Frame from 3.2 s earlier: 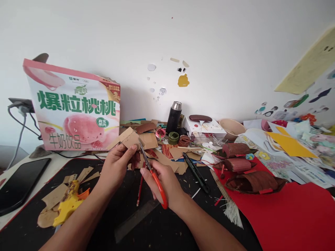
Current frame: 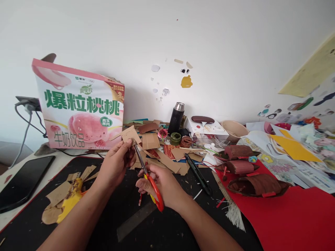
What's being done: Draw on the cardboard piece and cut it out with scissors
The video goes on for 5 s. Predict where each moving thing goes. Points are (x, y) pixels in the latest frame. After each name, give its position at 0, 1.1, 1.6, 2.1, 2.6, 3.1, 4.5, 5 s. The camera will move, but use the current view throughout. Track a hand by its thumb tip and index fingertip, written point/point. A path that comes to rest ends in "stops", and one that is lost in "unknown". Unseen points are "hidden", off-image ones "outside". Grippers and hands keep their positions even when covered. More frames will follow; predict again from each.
red and yellow scissors: (147, 176) (149, 176) (151, 174) (153, 173) (150, 175) (150, 174) (156, 170) (167, 161)
brown cardboard piece: (130, 136) (133, 142) (134, 143) (134, 144) (133, 144) (135, 145) (141, 149) (145, 150)
left hand: (136, 140)/(132, 149) (145, 147)/(132, 162) (145, 147)/(133, 162) (146, 149)/(133, 163) (143, 148)/(131, 162) (149, 151)/(134, 166) (152, 154)/(143, 166) (154, 157)/(139, 169)
right hand: (129, 185)/(138, 178) (133, 187)/(139, 175) (135, 177)/(138, 175) (137, 170)/(144, 178) (134, 188)/(139, 177) (136, 183)/(135, 176) (144, 163)/(148, 176) (159, 150)/(158, 163)

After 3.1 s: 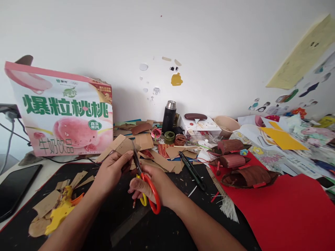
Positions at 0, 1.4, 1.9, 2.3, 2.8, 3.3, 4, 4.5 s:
red and yellow scissors: (141, 176) (148, 170) (158, 160) (161, 160) (161, 158) (149, 168) (143, 174) (143, 175)
brown cardboard piece: (125, 147) (132, 150) (135, 151) (146, 155) (147, 153) (119, 132) (123, 135) (124, 136)
left hand: (140, 152)/(125, 168) (143, 154)/(135, 168) (145, 157)/(131, 172) (152, 167)/(140, 178) (149, 160)/(140, 171) (124, 142)/(119, 145) (128, 145)/(121, 151) (130, 147)/(119, 153)
right hand: (125, 186)/(127, 178) (134, 165)/(140, 177) (149, 151)/(150, 164) (148, 153)/(153, 162) (148, 154)/(154, 161) (140, 160)/(136, 170) (129, 175)/(131, 175) (128, 177)/(131, 177)

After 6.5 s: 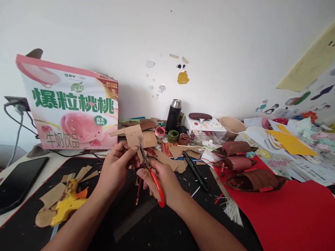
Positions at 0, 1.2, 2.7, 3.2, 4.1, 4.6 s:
red and yellow scissors: (149, 170) (151, 170) (151, 171) (149, 173) (145, 175) (148, 171)
left hand: (143, 148)/(133, 152) (139, 148)/(128, 153) (138, 145)/(135, 155) (138, 145)/(133, 156) (136, 146)/(129, 158) (138, 148)/(131, 160)
right hand: (134, 169)/(136, 169) (136, 171)/(143, 174) (139, 172)/(142, 173) (135, 175)/(142, 177) (125, 202)/(133, 176) (130, 174)/(136, 175)

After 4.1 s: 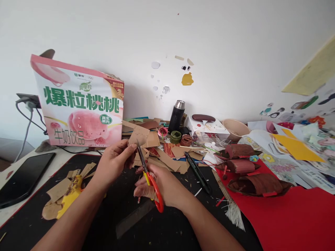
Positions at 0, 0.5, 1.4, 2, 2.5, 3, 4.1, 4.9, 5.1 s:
red and yellow scissors: (148, 174) (151, 171) (153, 170) (153, 171) (153, 171) (152, 172) (152, 173) (149, 175) (151, 172)
right hand: (129, 199)/(136, 175) (134, 172)/(139, 174) (136, 168)/(140, 174) (136, 170)/(143, 177) (138, 168)/(144, 178) (138, 174)/(144, 178) (137, 172)/(145, 177) (128, 189)/(139, 178) (133, 178)/(139, 175)

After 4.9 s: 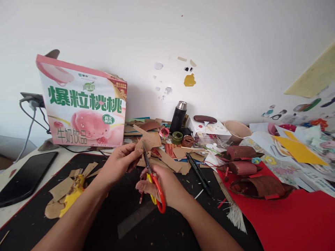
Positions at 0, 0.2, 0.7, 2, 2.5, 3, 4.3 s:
red and yellow scissors: (151, 175) (153, 173) (154, 173) (148, 181) (147, 178) (157, 168) (156, 168)
brown cardboard piece: (146, 142) (145, 141) (146, 141) (132, 150) (129, 146) hidden (126, 133)
left hand: (148, 150)/(138, 160) (147, 149)/(137, 159) (147, 149)/(137, 160) (130, 139)/(120, 150) (120, 135)/(112, 144) unknown
right hand: (131, 189)/(142, 178) (135, 179)/(141, 175) (136, 175)/(145, 177) (136, 185)/(145, 186) (131, 189)/(141, 189) (142, 168)/(145, 172) (150, 167)/(141, 168)

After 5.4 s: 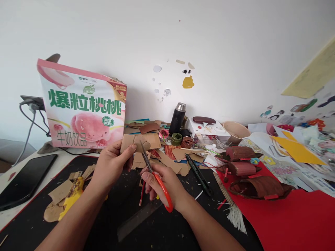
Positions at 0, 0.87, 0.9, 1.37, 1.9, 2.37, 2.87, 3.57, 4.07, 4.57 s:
red and yellow scissors: (153, 174) (155, 173) (155, 173) (155, 173) (154, 172) (150, 175) (167, 161) (167, 162) stops
brown cardboard piece: (132, 144) (135, 145) (135, 145) (135, 145) (134, 145) (118, 137) (146, 149) hidden hidden hidden
small cardboard cutout: hidden hidden hidden hidden hidden hidden hidden (138, 153) (140, 147) (152, 156)
left hand: (140, 146)/(132, 157) (142, 148)/(137, 156) (142, 148)/(137, 156) (142, 147)/(138, 155) (141, 146)/(137, 154) (127, 139)/(118, 147) (151, 151)/(143, 162) (139, 153)/(140, 153) (145, 148)/(140, 151) (156, 158)/(151, 158)
right hand: (138, 173)/(141, 177) (139, 171)/(146, 179) (139, 171)/(146, 179) (142, 172)/(149, 180) (141, 173)/(144, 177) (137, 179)/(140, 180) (157, 153)/(156, 160) (155, 156)/(155, 162) (149, 159)/(150, 164) (152, 159)/(154, 164)

